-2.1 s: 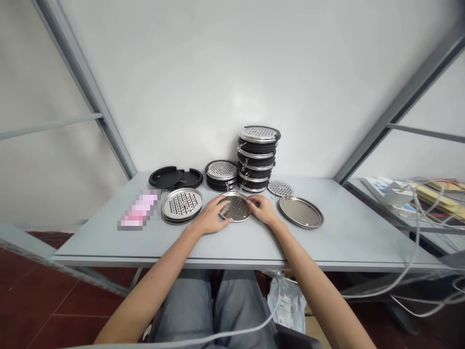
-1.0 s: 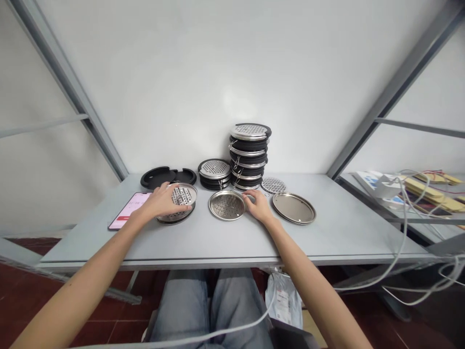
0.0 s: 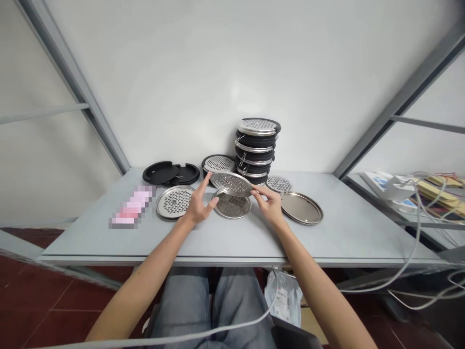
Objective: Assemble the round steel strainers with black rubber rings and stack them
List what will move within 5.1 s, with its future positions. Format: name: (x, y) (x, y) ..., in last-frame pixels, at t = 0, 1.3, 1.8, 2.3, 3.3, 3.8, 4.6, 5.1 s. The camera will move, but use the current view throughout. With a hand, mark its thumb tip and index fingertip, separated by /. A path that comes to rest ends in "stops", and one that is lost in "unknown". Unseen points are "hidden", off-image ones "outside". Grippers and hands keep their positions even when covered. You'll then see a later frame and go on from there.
round steel base tray with mesh insert: (233, 206) (233, 206) hidden hidden (234, 204) (234, 200) (237, 192) (237, 193)
perforated round steel lid: (232, 183) (232, 201) (233, 201) (234, 201) (235, 198) (235, 197) (238, 184) (238, 188)
left hand: (217, 197)/(210, 173) (223, 208)/(221, 189) (229, 219)/(223, 191) (230, 220)/(224, 192) (229, 209)/(224, 194) (224, 201)/(224, 193) (221, 198)/(222, 191) (222, 199)/(220, 185)
right hand: (252, 192)/(248, 186) (245, 213)/(243, 195) (246, 201)/(246, 188) (248, 199)/(247, 188) (256, 193)/(246, 191) (250, 200)/(248, 192) (254, 194)/(249, 188) (254, 195)/(252, 188)

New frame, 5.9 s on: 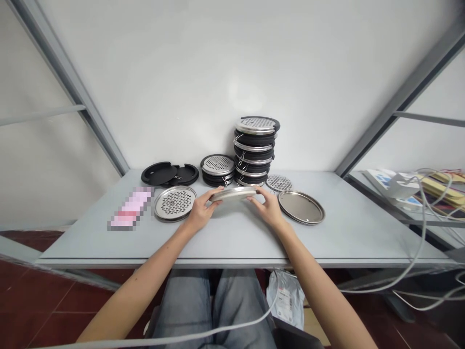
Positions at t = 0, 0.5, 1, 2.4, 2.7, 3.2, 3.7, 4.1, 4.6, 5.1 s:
perforated round steel lid: (233, 191) (234, 195) (233, 192) (232, 210) (231, 209) (231, 208) (239, 200) (245, 202) stops
round black rubber holder: (158, 174) (158, 174) (158, 174) (158, 174) (158, 174) (158, 174) (158, 174) (158, 174) (157, 173) (171, 170)
left hand: (222, 200)/(223, 190) (225, 205)/(227, 190) (217, 199)/(222, 189) (230, 227)/(234, 207) (231, 223)/(227, 196) (230, 225)/(227, 197) (198, 191)/(205, 185) (144, 187)/(152, 179) (152, 178)/(156, 180) (169, 190)/(178, 185)
right hand: (249, 197)/(248, 187) (246, 200)/(241, 196) (246, 200)/(246, 188) (241, 203)/(239, 198) (235, 213)/(233, 195) (237, 207)/(235, 195) (252, 198)/(250, 195) (261, 199)/(252, 195) (258, 199)/(252, 196) (238, 218)/(240, 197)

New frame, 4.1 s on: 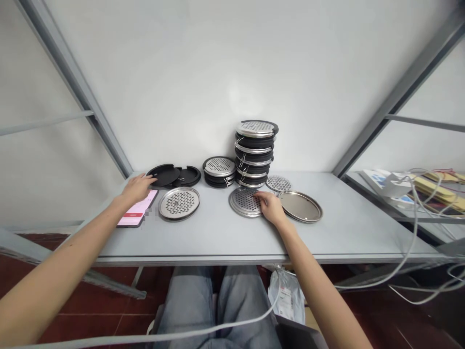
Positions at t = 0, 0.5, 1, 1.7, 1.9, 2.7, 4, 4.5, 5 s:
perforated round steel lid: (246, 202) (246, 201) (246, 201) (247, 195) (247, 195) (240, 201) (235, 203) stops
round black rubber holder: (163, 175) (162, 175) (176, 172) (212, 204) (217, 207) (228, 205) stops
left hand: (149, 188)/(156, 180) (157, 179)/(161, 181) (175, 191)/(183, 186) (208, 225)/(218, 222) (216, 226)/(225, 223) (232, 223)/(230, 197) (229, 223)/(230, 203) (230, 223)/(231, 211) (228, 224)/(224, 191)
right hand: (262, 199)/(253, 196) (259, 199)/(253, 196) (240, 217)/(242, 197) (251, 204)/(248, 193) (253, 204)/(249, 194) (239, 220)/(232, 210) (243, 205)/(246, 194) (239, 209)/(245, 193) (241, 216)/(243, 193)

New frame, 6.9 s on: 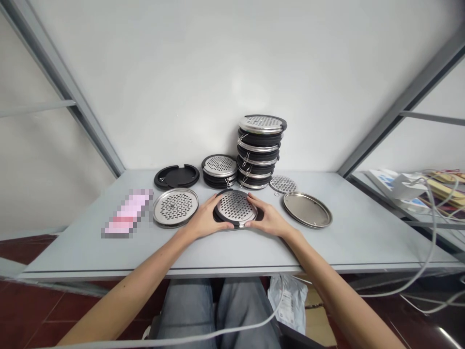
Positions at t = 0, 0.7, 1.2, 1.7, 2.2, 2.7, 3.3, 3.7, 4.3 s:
left hand: (233, 227)/(227, 194) (233, 232)/(225, 207) (232, 230)/(222, 191) (233, 231)/(226, 191) (233, 229)/(225, 191) (232, 228)/(225, 190) (234, 229)/(228, 198) (231, 220)/(226, 199) (225, 212)/(226, 199)
right hand: (245, 225)/(245, 196) (244, 229)/(244, 199) (247, 226)/(247, 193) (246, 225)/(248, 193) (246, 222)/(247, 193) (246, 228)/(246, 195) (245, 224)/(247, 194) (250, 214)/(245, 199) (256, 208)/(252, 195)

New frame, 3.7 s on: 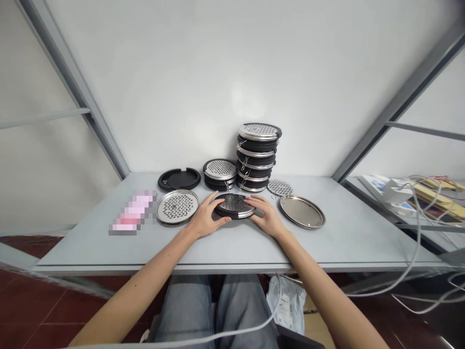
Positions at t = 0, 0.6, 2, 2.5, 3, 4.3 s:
perforated round steel lid: (235, 204) (236, 202) (219, 153) (218, 153) (219, 163) (219, 162)
round black rubber holder: (234, 207) (234, 205) (219, 156) (217, 157) (219, 167) (219, 166)
left hand: (230, 219)/(226, 200) (225, 212)/(225, 200) (219, 162)/(219, 152) (223, 165)/(225, 156) (225, 176)/(227, 168) (218, 175)/(221, 167)
right hand: (247, 214)/(244, 200) (253, 209)/(249, 196) (255, 199)/(249, 199) (249, 207)/(245, 205) stops

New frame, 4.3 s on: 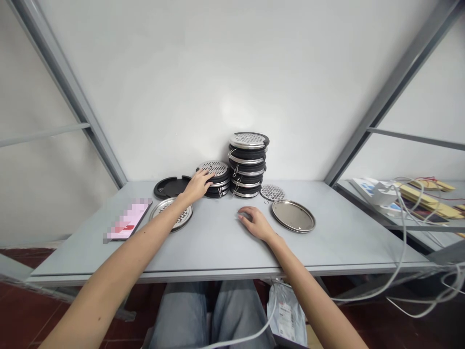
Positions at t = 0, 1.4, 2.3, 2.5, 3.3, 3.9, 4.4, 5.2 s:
plain round steel tray: (294, 215) (294, 215) (294, 215) (294, 215) (294, 215) (294, 215) (294, 215) (303, 200)
left hand: (211, 182)/(214, 174) (201, 219)/(202, 211) (186, 227)/(193, 220) (185, 227)/(191, 220) (187, 229)/(192, 223) stops
right hand: (240, 216)/(237, 213) (240, 220)/(237, 216) (240, 220)/(237, 215) (240, 220)/(237, 215) (241, 219)/(238, 216) (241, 219)/(238, 214) (247, 214)/(243, 210) (307, 201)/(305, 199)

